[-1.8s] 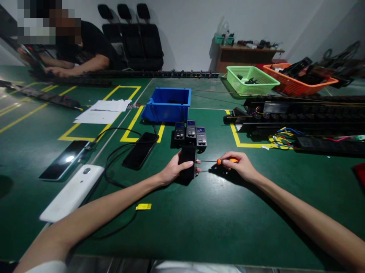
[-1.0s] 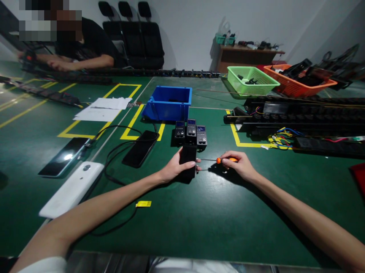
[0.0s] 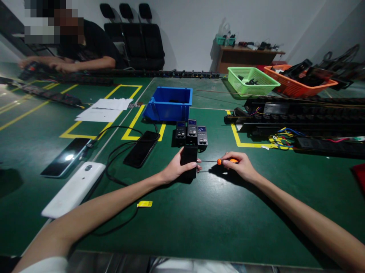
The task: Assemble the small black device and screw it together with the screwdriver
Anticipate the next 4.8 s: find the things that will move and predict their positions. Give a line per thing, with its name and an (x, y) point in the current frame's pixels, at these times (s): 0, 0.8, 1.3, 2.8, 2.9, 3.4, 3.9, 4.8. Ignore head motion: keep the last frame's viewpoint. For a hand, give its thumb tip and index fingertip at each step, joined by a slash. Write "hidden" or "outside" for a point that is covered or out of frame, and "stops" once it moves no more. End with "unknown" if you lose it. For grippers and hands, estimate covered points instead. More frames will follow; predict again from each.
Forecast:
left hand: (197, 163)/(193, 154) (198, 168)/(191, 148) stops
right hand: (222, 162)/(221, 162) (231, 155)/(224, 160) (223, 160)/(225, 169) (222, 161)/(222, 168) stops

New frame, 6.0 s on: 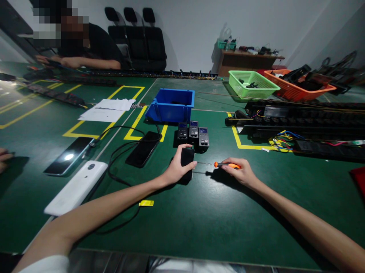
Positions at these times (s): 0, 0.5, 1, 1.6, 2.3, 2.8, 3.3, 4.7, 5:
right hand: (222, 167)/(221, 168) (227, 160)/(221, 169) (222, 166)/(220, 168) (222, 166)/(220, 169) (221, 165)/(221, 169) (222, 168)/(221, 169) (230, 157)/(221, 168) (221, 168)/(218, 168) (220, 165)/(215, 163)

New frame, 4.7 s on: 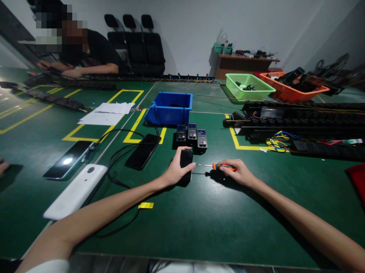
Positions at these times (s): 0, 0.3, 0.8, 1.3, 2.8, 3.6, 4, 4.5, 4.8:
right hand: (220, 169)/(216, 169) (219, 165)/(213, 164) (219, 170)/(211, 167) (220, 173)/(211, 166) (219, 173)/(209, 166) (221, 159)/(212, 162) (217, 170)/(211, 167) (220, 174)/(212, 169) (219, 173)/(212, 169)

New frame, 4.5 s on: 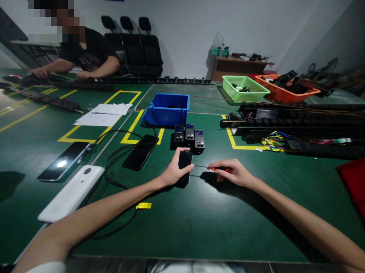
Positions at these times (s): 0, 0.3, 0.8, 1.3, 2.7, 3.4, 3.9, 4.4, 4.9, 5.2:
right hand: (216, 173)/(209, 168) (216, 172)/(209, 168) (212, 168)/(207, 172) (214, 173)/(208, 168) (216, 169)/(210, 168) (217, 167)/(210, 164) (214, 165)/(211, 169) (214, 169)/(210, 165) (215, 170)/(213, 164) (219, 159)/(215, 161)

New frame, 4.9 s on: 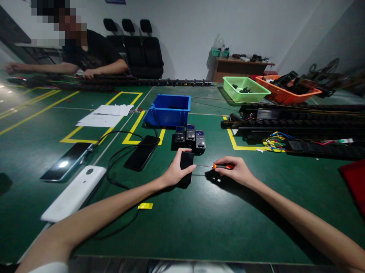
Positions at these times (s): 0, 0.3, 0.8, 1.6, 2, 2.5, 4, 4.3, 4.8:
right hand: (216, 170)/(214, 165) (221, 160)/(216, 162) (217, 162)/(215, 168) (217, 170)/(215, 166) (217, 169)/(216, 167) (216, 171)/(215, 169) (216, 173)/(215, 173) stops

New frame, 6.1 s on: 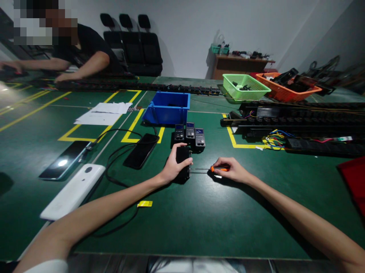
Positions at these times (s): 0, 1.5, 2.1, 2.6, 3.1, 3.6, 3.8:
right hand: (215, 171)/(214, 170) (213, 174)/(212, 172) (213, 175)/(212, 171) (213, 175)/(212, 172) (214, 173)/(213, 169) (216, 168)/(215, 163) (217, 169)/(215, 163)

